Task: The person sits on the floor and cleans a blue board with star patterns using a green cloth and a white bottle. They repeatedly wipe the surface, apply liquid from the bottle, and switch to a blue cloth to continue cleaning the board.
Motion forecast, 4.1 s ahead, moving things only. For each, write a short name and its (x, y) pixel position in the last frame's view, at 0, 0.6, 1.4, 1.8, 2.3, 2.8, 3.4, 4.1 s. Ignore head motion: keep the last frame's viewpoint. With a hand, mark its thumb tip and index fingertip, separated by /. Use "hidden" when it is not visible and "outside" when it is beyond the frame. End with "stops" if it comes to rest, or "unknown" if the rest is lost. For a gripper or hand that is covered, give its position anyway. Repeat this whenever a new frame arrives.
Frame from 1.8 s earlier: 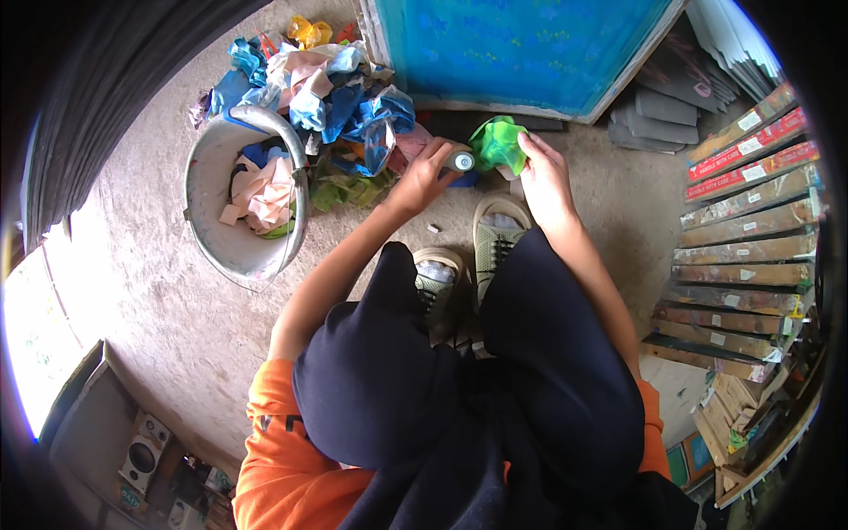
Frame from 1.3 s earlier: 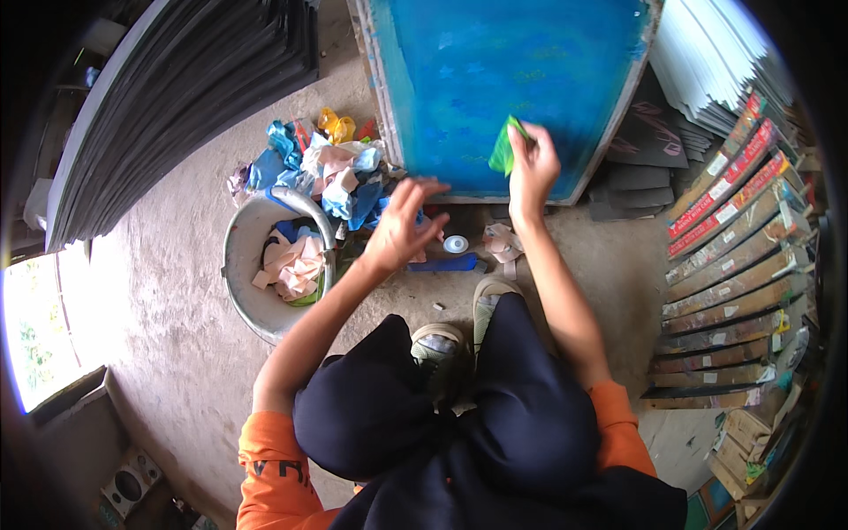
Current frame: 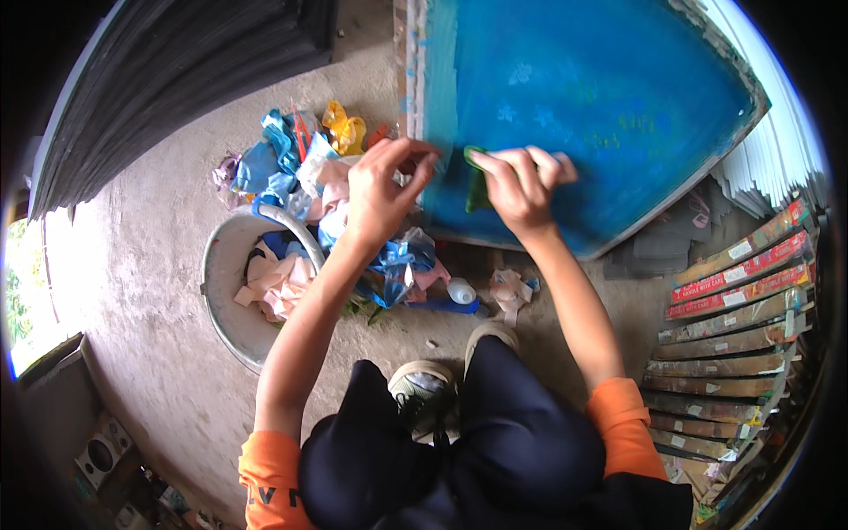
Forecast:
green cloth: (476, 182) (495, 181) (505, 188) (501, 199) (498, 178) (508, 176) (510, 253) (510, 253)
pale pink cloth strip: (510, 293) (510, 293) (510, 293) (510, 293) (510, 293) (510, 293) (513, 289) (528, 195)
left hand: (432, 161)/(431, 155) (438, 158)/(435, 152) (438, 159)/(436, 150) (439, 163)/(437, 151) (443, 171)/(437, 152) (442, 171)/(439, 152) (462, 227)/(465, 210) (446, 182)/(447, 165)
right hand: (484, 157)/(478, 164) (506, 156)/(497, 160) (520, 159)/(509, 162) (517, 175)/(504, 179) (514, 156)/(508, 161) (516, 153)/(512, 157) (510, 289)/(526, 269) (548, 162)/(553, 155)

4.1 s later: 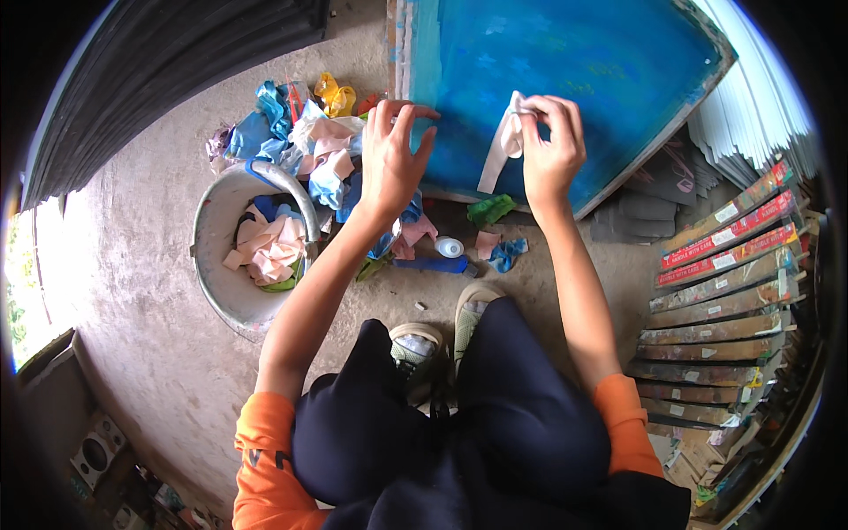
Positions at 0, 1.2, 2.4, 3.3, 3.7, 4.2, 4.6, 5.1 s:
pale pink cloth strip: (507, 136) (478, 143) (488, 150) (549, 193) (628, 262) (604, 288) (602, 286) (537, 239)
left hand: (430, 133)/(431, 116) (435, 132)/(433, 117) (427, 131)/(426, 113) (540, 229)/(546, 173) (589, 253)/(593, 225) (620, 236)/(639, 205) (626, 262)/(641, 233) (507, 230)/(509, 213)
right hand: (526, 111)/(529, 103) (486, 121)/(484, 123) (498, 130)/(498, 127) (562, 185)/(572, 178) (668, 252)/(685, 241) (704, 267)/(723, 250) (595, 295)/(615, 223) (528, 244)/(530, 232)

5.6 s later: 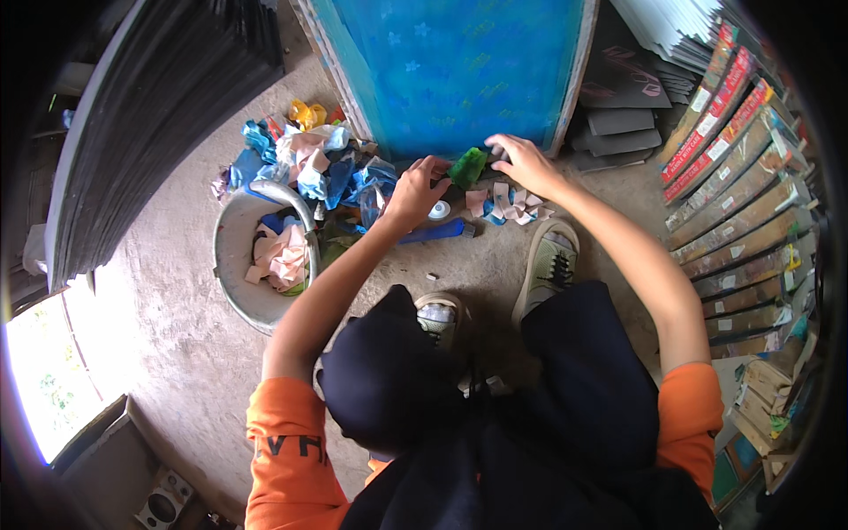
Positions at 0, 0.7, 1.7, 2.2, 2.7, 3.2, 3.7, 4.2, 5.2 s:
green cloth: (466, 167) (490, 173) (505, 141) (523, 149) (498, 159) (515, 186) (501, 172) (476, 200) (461, 209)
left hand: (448, 180)/(444, 167) (500, 167)/(493, 139) (500, 143)/(476, 102) (489, 146)/(452, 93) (508, 143)/(499, 123) (526, 169)/(521, 117) (427, 205)/(420, 174) (450, 223)/(442, 197) (456, 204)/(425, 203)
right hand: (493, 165)/(489, 144) (510, 147)/(502, 109) (574, 133)/(560, 99) (541, 128)/(548, 90) (529, 147)/(539, 94) (540, 158)/(526, 139) (500, 170)/(497, 162) (483, 198)/(479, 192) (461, 192)/(457, 183)

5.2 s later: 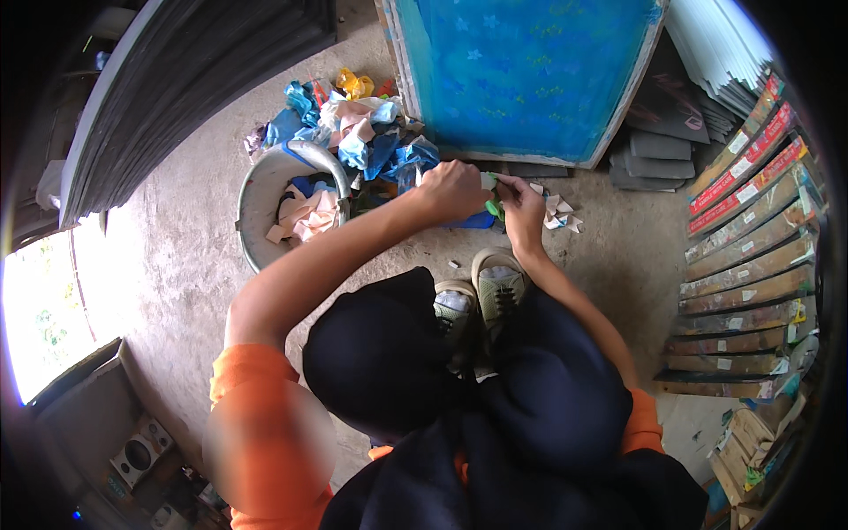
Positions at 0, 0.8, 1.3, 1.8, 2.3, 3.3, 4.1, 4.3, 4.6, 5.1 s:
green cloth: (494, 203) (492, 206) (513, 198) (526, 151) (497, 72) (465, 84) (475, 76) (497, 83) (511, 83) (498, 79)
left hand: (492, 197)/(462, 191) (503, 199)/(467, 192) (486, 214)/(489, 191) (479, 185)/(477, 159) (426, 88)/(418, 78) (420, 96)/(413, 85) (432, 99)/(414, 83) (425, 101)/(408, 85) stops
right hand: (498, 186)/(495, 177) (504, 181)/(500, 174) (525, 186)/(522, 181) (547, 137)/(546, 133) (497, 71)/(494, 66) (473, 82)/(462, 82) (478, 77)/(471, 76) (501, 76)/(492, 75) (513, 81)/(508, 77) (502, 83)/(494, 79)

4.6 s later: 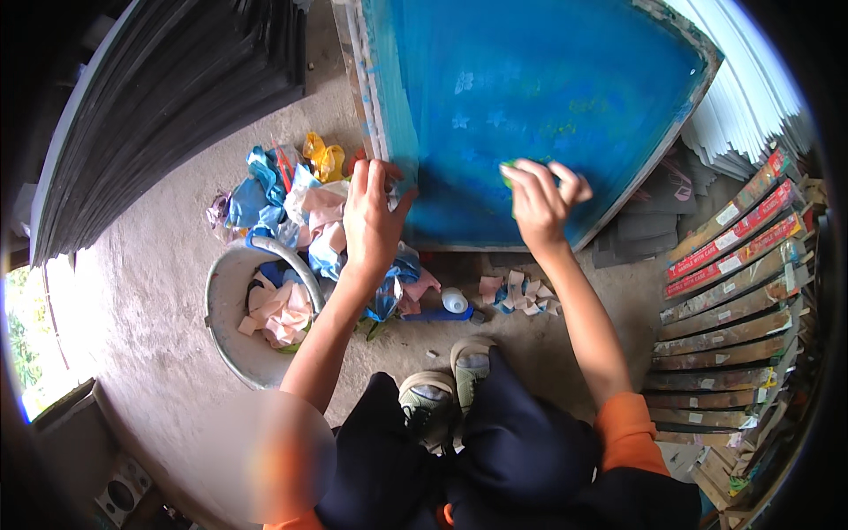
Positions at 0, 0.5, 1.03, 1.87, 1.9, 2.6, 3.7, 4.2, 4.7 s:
green cloth: (510, 176) (494, 169) (485, 162) (516, 192) (526, 198) (497, 264) stops
pale pink cloth strip: (527, 294) (527, 294) (527, 294) (527, 294) (527, 294) (532, 291) (445, 160) (491, 196) (448, 191)
left hand: (411, 194)/(393, 178) (412, 194)/(396, 175) (409, 196)/(398, 176) (415, 196)/(400, 174) (415, 196)/(399, 174) (447, 262)/(443, 241) (421, 190)/(413, 169) (415, 188)/(407, 172) (416, 192)/(407, 174)
right hand: (512, 172)/(508, 172) (498, 173)/(492, 172) (486, 164)/(478, 164) (520, 179)/(520, 178) (531, 184)/(532, 183) (504, 286)/(521, 277) (441, 158)/(437, 155) (506, 156)/(505, 155) (449, 167)/(443, 170)

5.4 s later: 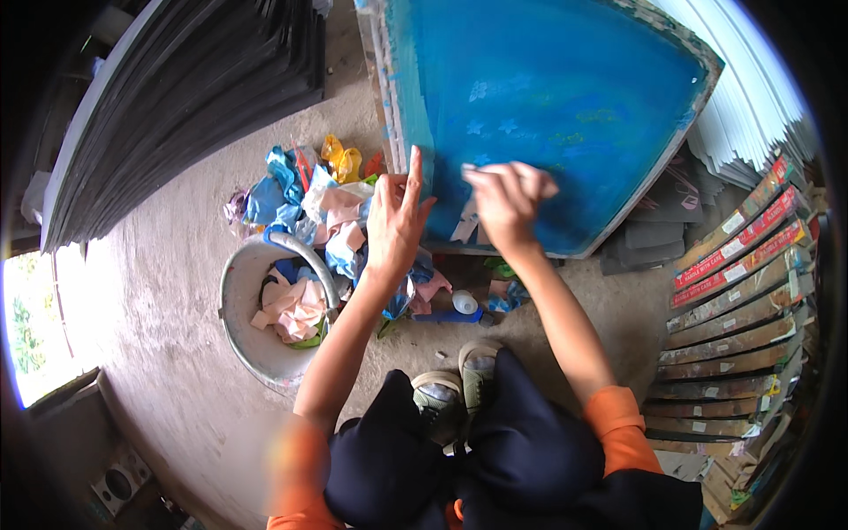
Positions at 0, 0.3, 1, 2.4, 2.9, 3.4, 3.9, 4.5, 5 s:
pale pink cloth strip: (470, 212) (498, 205) (473, 196) (500, 208) (492, 175) (505, 210) (537, 243) (517, 285) (517, 285)
blue framed screen board with stars: (537, 109) (537, 109) (537, 109) (537, 109) (537, 109) (537, 109) (537, 109) (534, 125) (632, 81)
left hand: (427, 203)/(414, 147) (429, 205)/(418, 150) (433, 203)/(424, 147) (424, 208)/(410, 150) (427, 204)/(412, 147) (422, 207)/(413, 149) (432, 209)/(418, 155) (427, 180)/(367, 140) (450, 121)/(372, 71)
right hand: (479, 175)/(476, 178) (503, 174)/(501, 177) (475, 152)/(475, 157) (514, 167)/(513, 172) (493, 174)/(493, 179) (526, 172)/(523, 176) (567, 230)/(569, 232) (599, 199)/(615, 182) (703, 195)/(701, 181)

